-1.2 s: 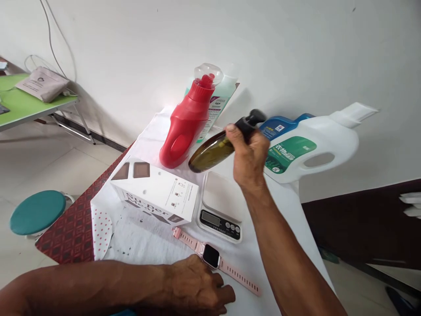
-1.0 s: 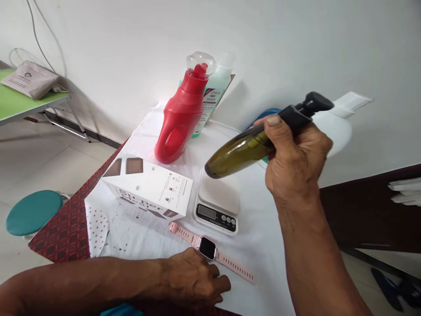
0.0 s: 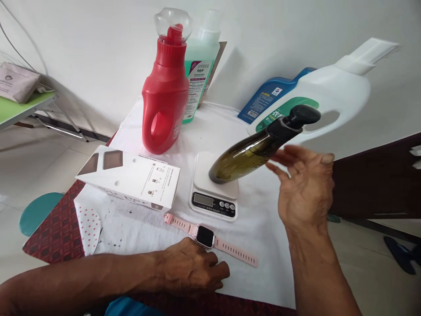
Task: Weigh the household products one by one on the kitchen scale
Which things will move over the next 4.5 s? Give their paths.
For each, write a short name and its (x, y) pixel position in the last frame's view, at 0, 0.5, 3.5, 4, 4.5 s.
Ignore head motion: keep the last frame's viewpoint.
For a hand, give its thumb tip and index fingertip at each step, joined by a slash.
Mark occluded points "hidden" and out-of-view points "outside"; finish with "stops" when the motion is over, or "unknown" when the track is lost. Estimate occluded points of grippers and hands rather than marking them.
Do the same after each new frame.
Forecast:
red OMO detergent bottle: (165, 95) (165, 95) (161, 93) (183, 105) (243, 73)
right hand: (315, 155)/(280, 153) (267, 179)/(256, 186) (131, 110)/(142, 121) (175, 102)/(187, 129) (275, 43)/(252, 105)

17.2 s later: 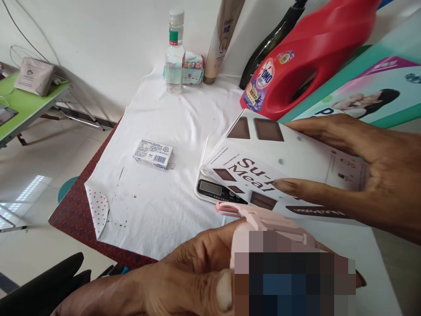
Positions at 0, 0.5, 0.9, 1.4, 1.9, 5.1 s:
white Su-per Meal box: (286, 169) (298, 178) (298, 178) (301, 168) (278, 165) (240, 74)
pink smartwatch: (283, 272) outside (291, 313) (199, 231) stops
beige squeeze tube: (222, 39) (222, 39) (222, 39) (222, 39) (222, 39) (322, 87)

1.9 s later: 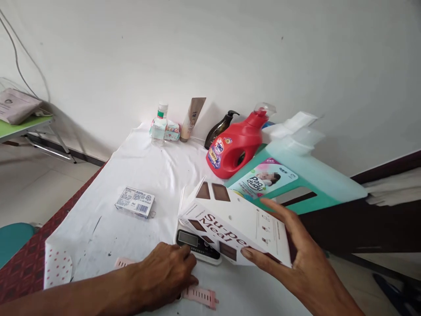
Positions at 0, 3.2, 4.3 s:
white Su-per Meal box: (234, 222) (206, 144) (206, 144)
beige squeeze tube: (192, 118) (243, 181) (236, 185)
left hand: (193, 282)/(186, 277) (187, 280)/(182, 282) outside/(177, 296)
right hand: (243, 242)/(260, 202) (218, 186)/(231, 189) (246, 205)/(244, 192)

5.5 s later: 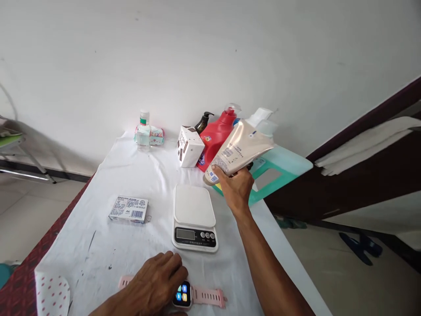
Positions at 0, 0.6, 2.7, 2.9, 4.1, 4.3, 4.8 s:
beige squeeze tube: (237, 152) (213, 151) (224, 152) stops
small clear bottle with white cap: (143, 132) (143, 132) (162, 137) (191, 164) (222, 185) stops
left hand: outside/(180, 285) (190, 302)/(182, 281) (172, 142)/(160, 138) (202, 174)/(191, 166) (226, 199)/(217, 180) (222, 203)/(214, 179) (220, 212)/(211, 170)
right hand: (212, 166)/(219, 168) (198, 163)/(213, 156) (197, 268)/(191, 266) (183, 291)/(189, 268) (190, 304)/(190, 283) (191, 297)/(192, 281) (188, 306)/(192, 283)

